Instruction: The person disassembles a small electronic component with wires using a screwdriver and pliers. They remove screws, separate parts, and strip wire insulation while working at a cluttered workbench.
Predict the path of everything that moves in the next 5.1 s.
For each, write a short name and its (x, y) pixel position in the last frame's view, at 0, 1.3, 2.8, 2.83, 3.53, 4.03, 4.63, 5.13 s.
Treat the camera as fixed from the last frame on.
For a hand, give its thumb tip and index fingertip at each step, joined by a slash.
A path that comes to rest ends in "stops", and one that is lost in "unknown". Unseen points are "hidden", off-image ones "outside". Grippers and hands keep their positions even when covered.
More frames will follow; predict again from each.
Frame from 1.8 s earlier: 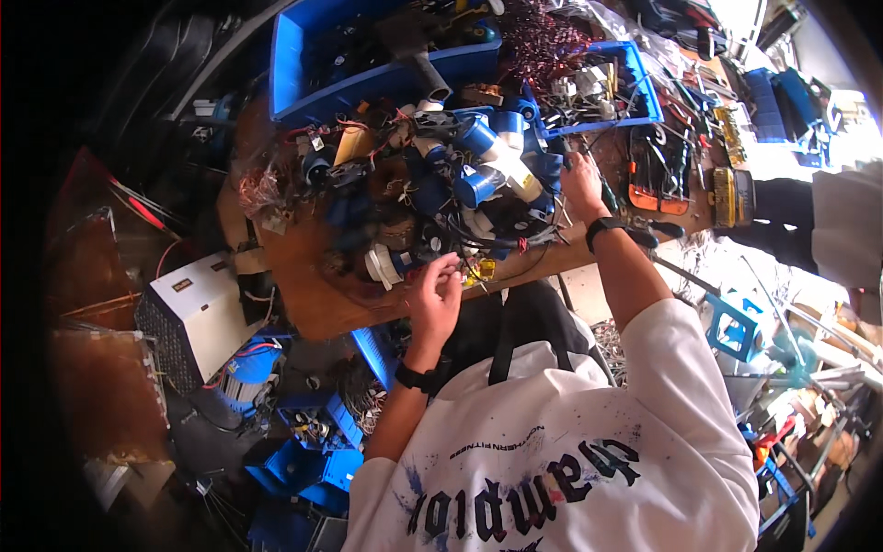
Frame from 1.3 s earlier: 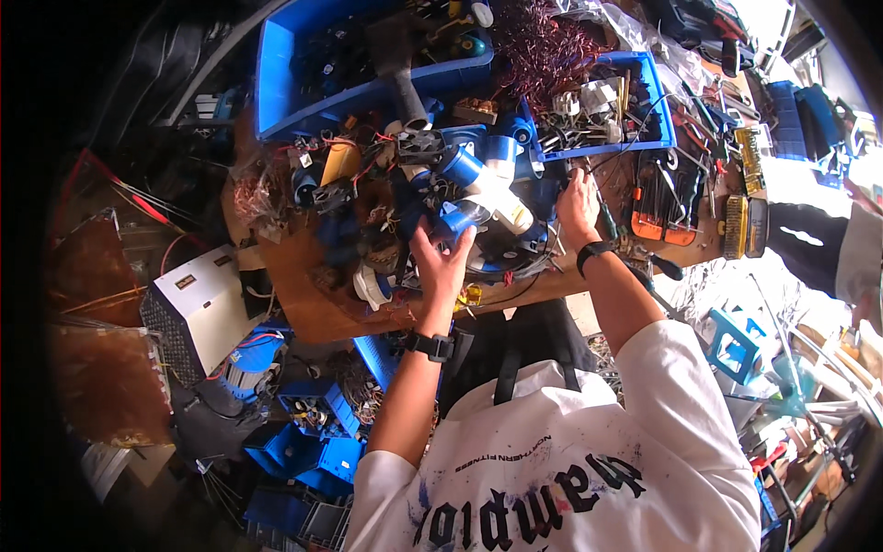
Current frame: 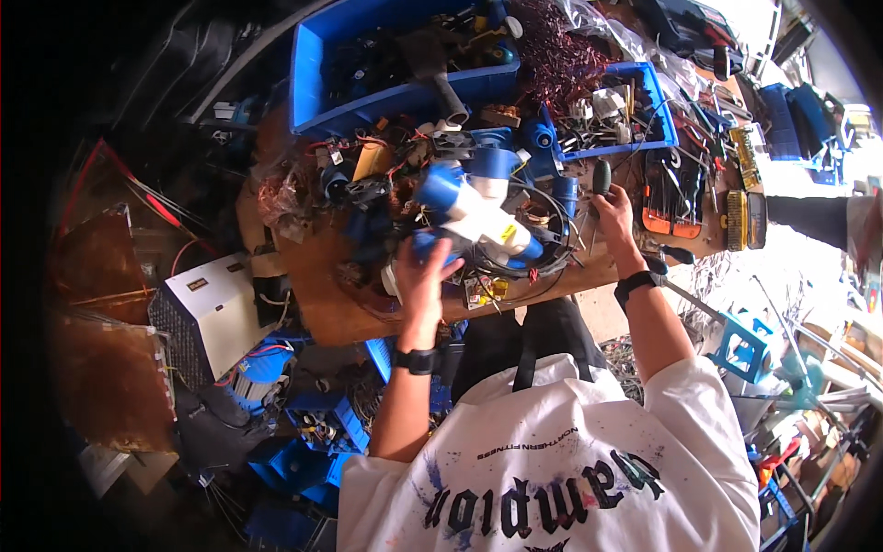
dark green-handled screwdriver: (602, 188) (594, 198) (583, 214) (585, 214) (597, 207) (610, 202) (748, 230) (727, 229)
blue and white multi-way socket splitter: (476, 215) (393, 229) stops
transformer on round metal plate with wires: hidden (495, 224) (531, 203) (532, 203) (529, 190) (524, 206) (548, 202) (573, 224)
left hand: (444, 243)/(432, 230) (410, 248)/(396, 239) (533, 234)/(502, 214) (534, 234)/(502, 213) (525, 227)/(488, 188) (545, 277)/(527, 207) (571, 265)/(539, 190) (584, 284)/(554, 209)
right hand: (594, 195)/(603, 184) (587, 204)/(592, 198) (572, 223)/(561, 209) (570, 225)/(560, 208) (566, 229)/(569, 195) (577, 231)/(576, 191) (790, 276)/(777, 156) (712, 253)/(741, 169)

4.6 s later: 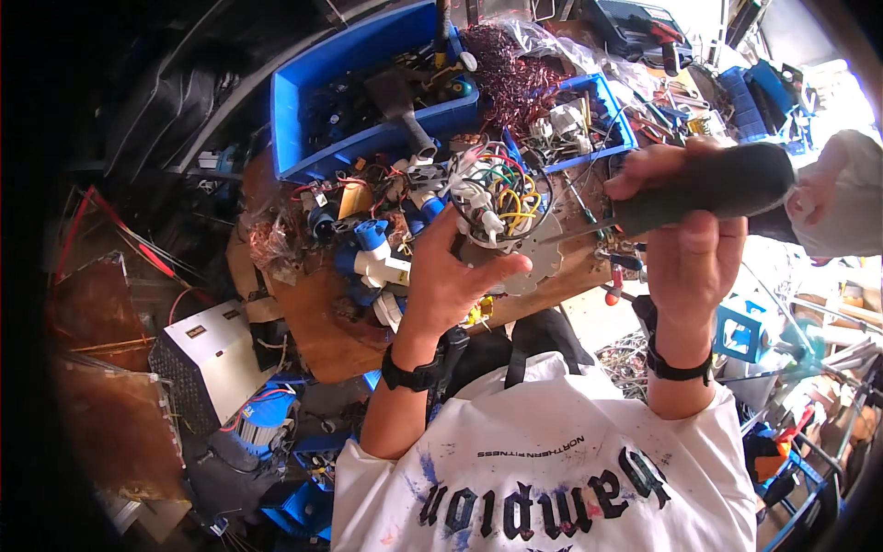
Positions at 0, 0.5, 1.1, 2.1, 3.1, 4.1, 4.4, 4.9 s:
dark green-handled screwdriver: (669, 201) (656, 207) (703, 201) (525, 203) (483, 235) (512, 244) (536, 214) (516, 248)
transformer on round metal plate with wires: (501, 214) (525, 229) (497, 225) (470, 223) (434, 241) (449, 261) (466, 247) (459, 266)
left hand: (534, 266)/(501, 207) (549, 281)/(515, 222) (486, 252)/(484, 224) (431, 224)/(462, 218) (450, 250)/(452, 246) (455, 296)/(440, 245) (458, 275)/(435, 227) (441, 294)/(432, 256)
right hand: (714, 230)/(689, 133) (641, 228)/(660, 153) (652, 208)/(652, 180) (505, 228)/(501, 207) (473, 252)/(483, 220) (490, 257)/(480, 248) (514, 224)/(507, 205) (495, 249)/(488, 244)

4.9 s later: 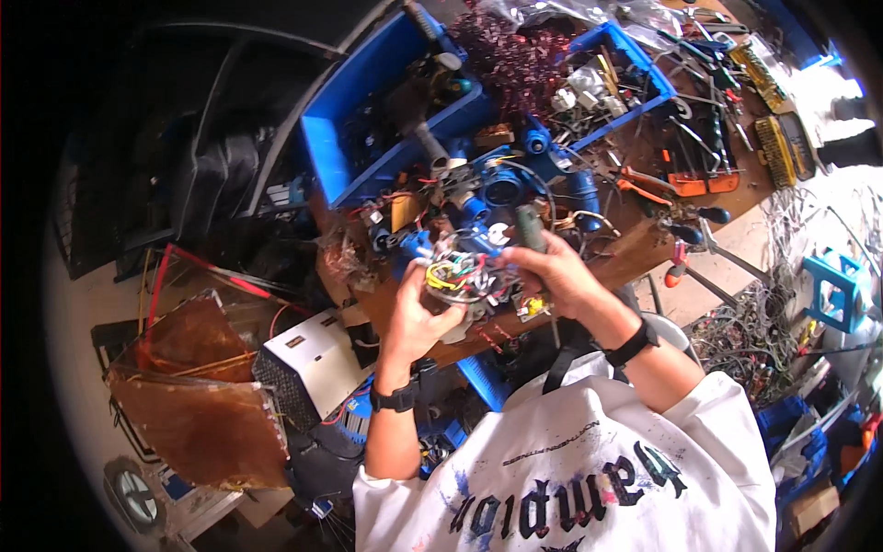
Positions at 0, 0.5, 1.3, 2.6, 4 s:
dark green-handled screwdriver: (533, 246) (518, 228) (556, 183) (511, 251) (527, 267)
transformer on round metal plate with wires: (465, 277) (460, 298) (451, 271) (455, 258) (459, 264)
left hand: (462, 302)/(450, 267) (455, 324)/(441, 284) (445, 292)/(425, 257) (461, 273)/(433, 245) (469, 292)/(425, 263)
right hand: (505, 253)/(506, 245) (488, 237)/(490, 232) (530, 190)/(531, 173) (481, 270)/(494, 237) (486, 283)/(507, 244)

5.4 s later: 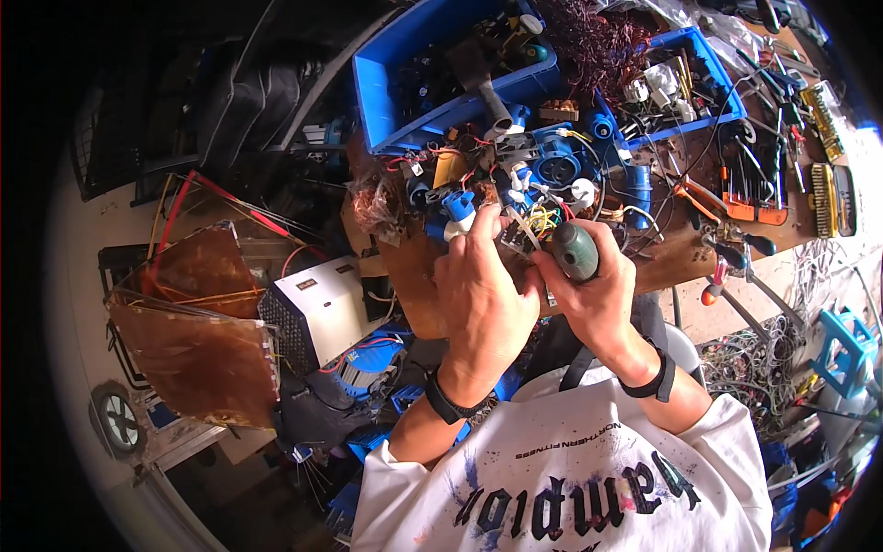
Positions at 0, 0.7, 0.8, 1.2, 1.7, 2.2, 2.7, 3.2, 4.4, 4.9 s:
dark green-handled screwdriver: (573, 255) (600, 237) (611, 228) (606, 192) (560, 213) (545, 228) (507, 229) (549, 188) (564, 230) (577, 211)
transformer on round metal plate with wires: (527, 232) (533, 238) (535, 240) (527, 232) (511, 252) (493, 250) (458, 253) (477, 237) (434, 256) (403, 278)
left hand: (526, 267)/(496, 205) (533, 267)/(507, 213) (535, 268)/(508, 212) (528, 263)/(504, 220) (521, 273)/(507, 241) (497, 277)/(490, 244) (453, 285)/(451, 247) (465, 273)/(473, 225) (389, 250)/(415, 231) (362, 281)/(386, 258)
right hand: (539, 255)/(567, 226) (568, 238)/(587, 209) (575, 229)/(591, 203) (578, 215)/(587, 194) (552, 225)/(558, 201) (528, 241)/(541, 216) (490, 248)/(495, 221) (529, 207)/(531, 186) (554, 239)/(569, 212) (546, 203)/(540, 205)

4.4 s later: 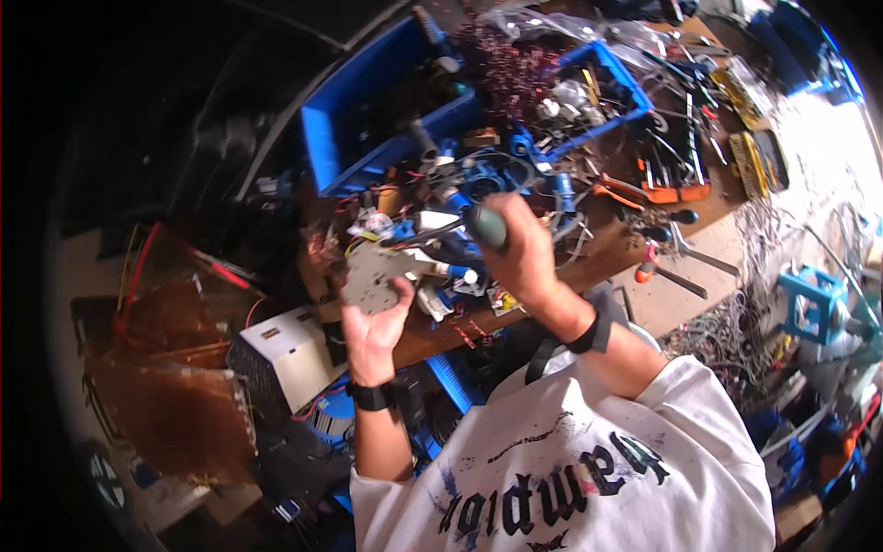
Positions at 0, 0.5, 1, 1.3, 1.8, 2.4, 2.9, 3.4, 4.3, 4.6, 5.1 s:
dark green-handled screwdriver: (484, 229) (496, 214) (521, 159) (533, 161) (505, 194) (450, 237) (476, 226) (498, 245) (482, 236) (494, 230) (497, 225)
transformer on round metal plate with wires: (379, 266) (356, 289) (374, 276) (360, 278) (372, 275) (381, 277) (397, 279) (396, 283) (402, 292) (420, 282) (417, 285)
left hand: (342, 268)/(363, 250) (321, 297)/(340, 274) (357, 302)/(366, 268) (357, 298)/(349, 266) (362, 303)/(332, 257) (403, 305)/(365, 264) (419, 308)/(367, 270) (420, 299)/(355, 269) (442, 325)/(300, 276) (444, 339)/(322, 284) (464, 339)/(365, 260)
right hand: (478, 238)/(486, 213) (469, 211)/(465, 215) (485, 164)/(490, 162) (498, 161)/(502, 160) (486, 209)/(495, 211) (406, 275)/(419, 225) (432, 249)/(445, 225) (446, 263)/(465, 231) (429, 263)/(452, 239) (440, 252)/(466, 227) (447, 248)/(467, 230)

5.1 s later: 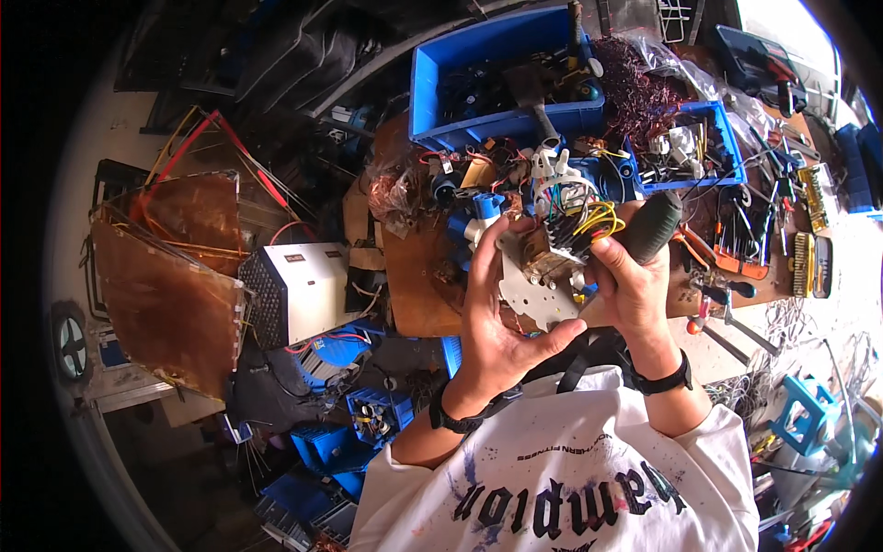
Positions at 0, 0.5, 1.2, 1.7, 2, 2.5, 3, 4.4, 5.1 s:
dark green-handled screwdriver: (646, 235) (639, 231) (638, 228) (642, 233) (639, 235) (636, 256) (642, 280) (648, 278) (660, 274)
transformer on round metal plate with wires: (552, 261) (553, 250) (547, 252) (545, 256) (546, 254) (548, 258) (556, 265) (557, 273) (533, 250)
right hand: (594, 237)/(611, 228) (594, 239)/(610, 220) (592, 235)/(608, 220) (592, 239)/(608, 223) (591, 242)/(608, 227) (593, 258)/(612, 226) (585, 292)/(617, 244) (586, 295)/(620, 240) (598, 270)/(631, 252)

